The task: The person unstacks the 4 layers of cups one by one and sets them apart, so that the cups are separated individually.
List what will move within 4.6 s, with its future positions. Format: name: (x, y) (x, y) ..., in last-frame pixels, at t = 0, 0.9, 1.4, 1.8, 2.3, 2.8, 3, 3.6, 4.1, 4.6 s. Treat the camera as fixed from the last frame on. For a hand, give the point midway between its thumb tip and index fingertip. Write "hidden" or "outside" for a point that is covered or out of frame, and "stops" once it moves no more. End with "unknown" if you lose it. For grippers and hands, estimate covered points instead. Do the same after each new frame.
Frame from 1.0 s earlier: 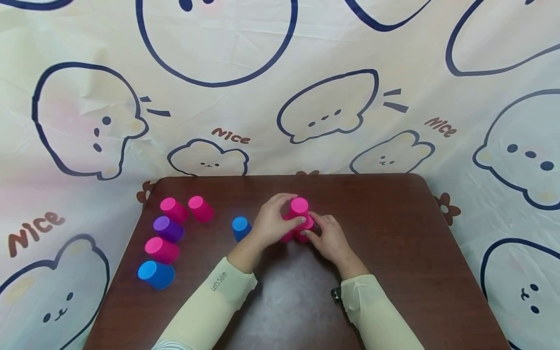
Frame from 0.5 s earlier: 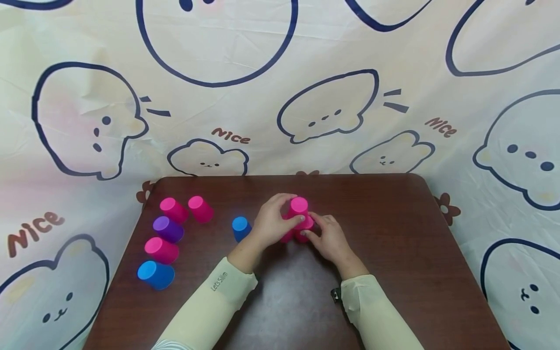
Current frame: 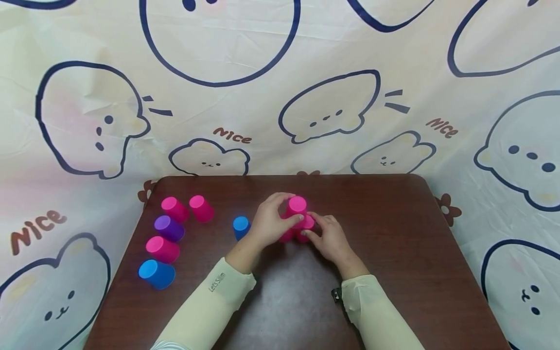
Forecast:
pink plastic cup: (297, 208) (289, 206) (282, 205) (275, 204) (269, 204) (263, 203) (260, 203) (252, 203) (244, 204) (235, 204)
left hand: (293, 207) (285, 205) (278, 203) (270, 202) (263, 201) unknown

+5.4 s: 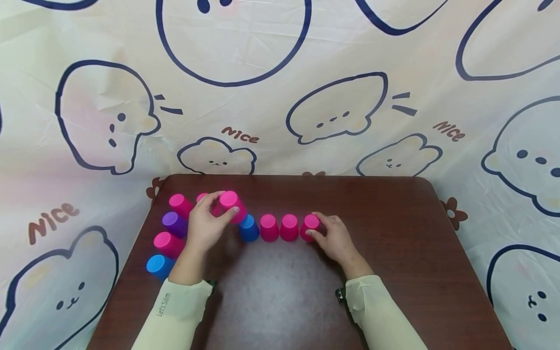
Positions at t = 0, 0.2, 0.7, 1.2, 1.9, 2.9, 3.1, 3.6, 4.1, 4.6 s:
pink plastic cup: (232, 205) (229, 205) (221, 206) (214, 210) (208, 214) (204, 220) stops
left hand: (223, 200) (221, 201) (212, 202) (205, 205) (199, 209) (194, 215) (193, 216) (193, 216) (192, 214) (194, 210)

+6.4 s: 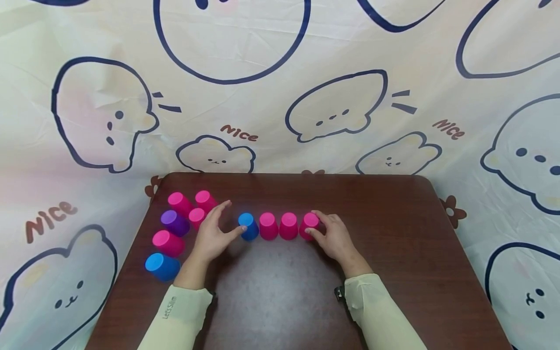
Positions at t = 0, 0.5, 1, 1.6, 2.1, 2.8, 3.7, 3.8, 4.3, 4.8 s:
blue plastic cup: (248, 226) (248, 226) (248, 226) (248, 226) (247, 225) (240, 225) (227, 229) (225, 230) (216, 231) (207, 235)
left hand: (231, 214) (237, 219) (240, 220) (239, 221) (239, 221) (231, 220) (218, 224) (216, 225) (206, 227) (196, 230)

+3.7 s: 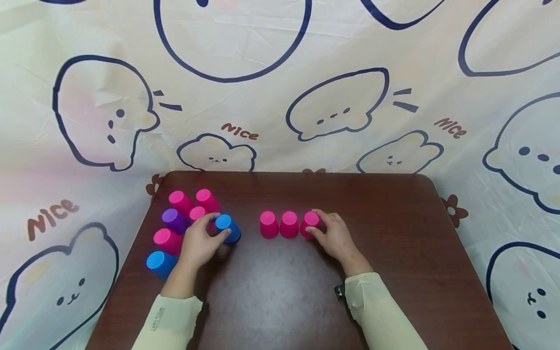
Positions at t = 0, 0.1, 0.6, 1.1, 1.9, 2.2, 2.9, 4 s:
blue plastic cup: (227, 227) (225, 229) (216, 230) (208, 234) (196, 238) stops
left hand: (218, 223) (216, 223) (206, 225) (197, 229) (185, 233) (184, 234) (184, 232) (194, 223)

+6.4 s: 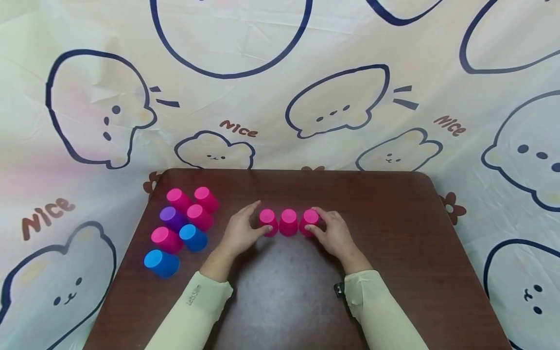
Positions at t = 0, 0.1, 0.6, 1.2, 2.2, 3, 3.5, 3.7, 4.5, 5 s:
pink plastic cup: (268, 222) (268, 222) (268, 222) (267, 222) (253, 215) (238, 209) (231, 207) (230, 207) (225, 207) (225, 207)
left hand: (259, 216) (260, 216) (262, 216) (262, 218) (247, 211) (231, 204) (225, 202) (222, 202) (218, 201) (216, 200)

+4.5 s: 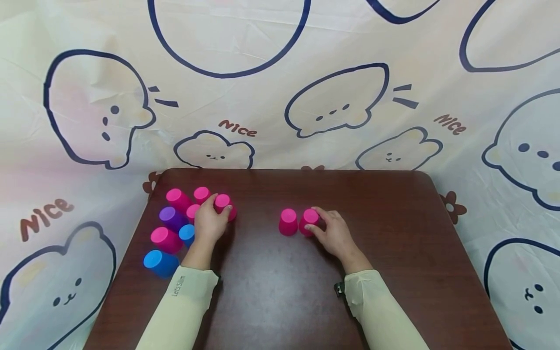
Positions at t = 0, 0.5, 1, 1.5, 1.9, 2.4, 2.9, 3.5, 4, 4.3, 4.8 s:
left hand: (217, 201) (215, 200) (215, 199) (216, 196) (220, 193) (236, 196) (252, 203) (267, 211) (273, 214) (277, 215) (282, 218)

